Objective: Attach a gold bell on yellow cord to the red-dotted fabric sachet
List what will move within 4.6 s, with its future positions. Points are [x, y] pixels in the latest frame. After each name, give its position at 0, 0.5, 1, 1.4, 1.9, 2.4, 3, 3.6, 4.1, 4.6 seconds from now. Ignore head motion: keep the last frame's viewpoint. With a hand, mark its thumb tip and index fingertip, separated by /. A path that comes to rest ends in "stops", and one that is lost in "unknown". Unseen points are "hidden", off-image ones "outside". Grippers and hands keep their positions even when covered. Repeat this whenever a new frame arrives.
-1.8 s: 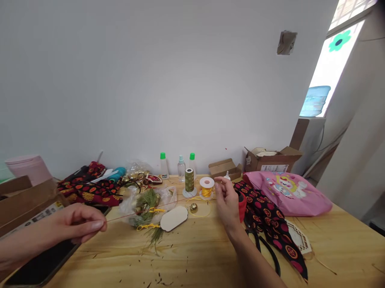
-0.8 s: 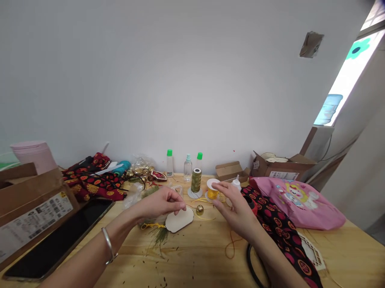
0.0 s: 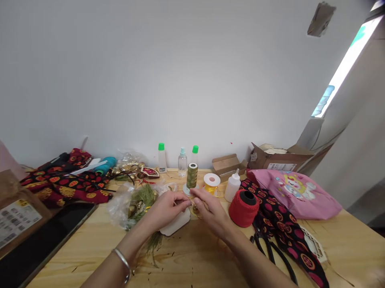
red-dotted fabric sachet with white back and yellow cord: [177, 223] [177, 223] [180, 215] [178, 202] [182, 202] [183, 203] [183, 202] [186, 202] stops
length of thin red thread: [224, 246] [220, 243] [221, 243] [220, 243] [220, 245] [221, 246] [221, 245] [224, 248] [198, 200] [196, 197]
left hand: [190, 201]/[189, 211] [182, 201]/[180, 210] [181, 223]/[185, 200] [180, 208]/[183, 186] [183, 206]/[191, 187] [183, 206]/[191, 187] [182, 206]/[191, 187] [183, 205]/[193, 189] stops
right hand: [195, 200]/[188, 191] [198, 197]/[199, 207] [200, 194]/[198, 196] [202, 192]/[199, 193] [203, 196]/[200, 198] [202, 197]/[199, 198] [201, 199]/[199, 201] [203, 200]/[201, 202] [201, 204]/[199, 206] [200, 199]/[198, 200]

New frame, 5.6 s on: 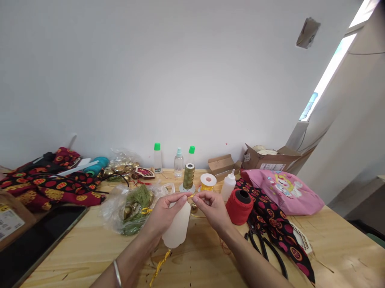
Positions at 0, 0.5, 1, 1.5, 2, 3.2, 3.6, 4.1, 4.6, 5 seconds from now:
red-dotted fabric sachet with white back and yellow cord: [177, 226] [177, 227] [183, 217] [183, 212] [183, 213] [184, 195] [184, 213] [187, 220] [183, 216] [185, 214]
length of thin red thread: [223, 246] [223, 247] [192, 200] [193, 201] [192, 201] [219, 239] [217, 237] [219, 240] stops
left hand: [188, 196]/[193, 194] [188, 197]/[186, 207] [191, 202]/[185, 185] [191, 201]/[187, 186] [191, 201]/[189, 187] [181, 200]/[186, 194] [188, 199]/[186, 187] [193, 204]/[201, 199] [188, 200]/[195, 197] [188, 199]/[188, 192]
right hand: [193, 198]/[191, 202] [189, 203]/[185, 204] [197, 201]/[195, 204] [196, 203]/[194, 207] [196, 203]/[194, 207] [197, 199]/[195, 187] [206, 193]/[200, 187] [198, 200]/[193, 193] [197, 199]/[193, 198] [198, 198]/[195, 199]

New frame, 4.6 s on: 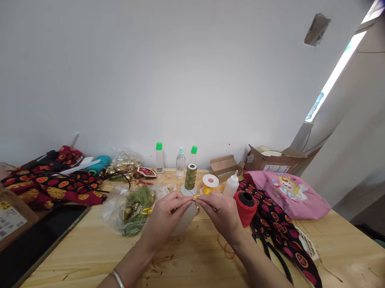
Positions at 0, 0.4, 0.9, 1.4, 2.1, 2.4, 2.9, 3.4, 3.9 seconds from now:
length of thin red thread: [222, 245] [222, 244] [226, 251] stops
left hand: [190, 202]/[197, 199] [190, 201]/[190, 193] [191, 202]/[194, 197] [192, 203]/[195, 199] stops
right hand: [200, 200]/[196, 200] [201, 200]/[198, 201] [202, 202]/[201, 206] [202, 202]/[200, 206] [202, 202]/[199, 206] [203, 201]/[201, 205] [203, 201]/[200, 205] [202, 201]/[200, 206] [199, 204]/[200, 198]

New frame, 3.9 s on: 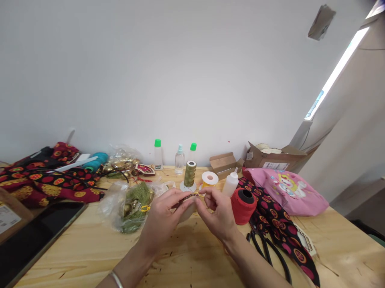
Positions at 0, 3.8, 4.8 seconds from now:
length of thin red thread: [226, 250] [222, 229] hidden
right hand: [198, 201]/[199, 195] [207, 199]/[207, 208] unknown

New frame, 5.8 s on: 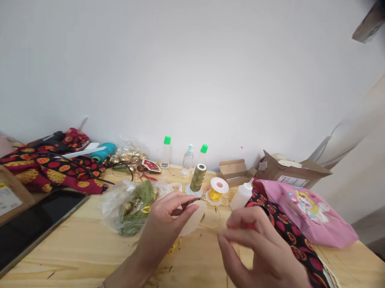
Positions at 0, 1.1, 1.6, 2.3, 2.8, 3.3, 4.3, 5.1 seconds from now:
red-dotted fabric sachet with white back and yellow cord: [191, 218] [190, 218] [191, 219] [190, 214] [193, 215] [181, 207] [137, 287] [133, 287]
length of thin red thread: [227, 278] [219, 274] [212, 261] [207, 257] [204, 258] [205, 262] [197, 259] [209, 259]
left hand: [195, 207]/[199, 201] [196, 208]/[201, 203] [197, 209]/[202, 203] [197, 210]/[203, 205] [198, 211]/[205, 206] [190, 207]/[194, 204] [165, 271]/[167, 258] [195, 252]/[195, 258]
right hand: [226, 225]/[220, 229] [212, 208]/[208, 211] [212, 207]/[209, 209] [206, 202]/[201, 202] [204, 200]/[201, 210] [224, 215]/[220, 221] [228, 259]/[225, 267] [225, 254]/[218, 234]

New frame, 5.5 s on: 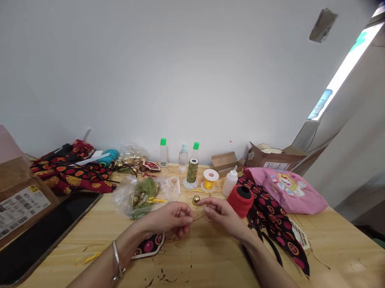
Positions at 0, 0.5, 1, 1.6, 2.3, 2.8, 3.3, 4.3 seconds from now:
length of thin red thread: [197, 218] [190, 219] [190, 223] [207, 207] [206, 219] [197, 216] [202, 219] [209, 207]
left hand: [196, 219]/[193, 223] [181, 198]/[185, 199] [161, 251]/[170, 219] [208, 220]/[210, 207] [205, 221]/[205, 224] [186, 227]/[193, 208] [203, 228]/[205, 209] [208, 211]/[211, 221]
right hand: [204, 208]/[197, 206] [210, 203]/[203, 200] [210, 206]/[203, 201] [212, 206]/[203, 198] [213, 205]/[207, 199] [214, 209]/[205, 202] [211, 205]/[203, 200] [216, 202]/[211, 195]

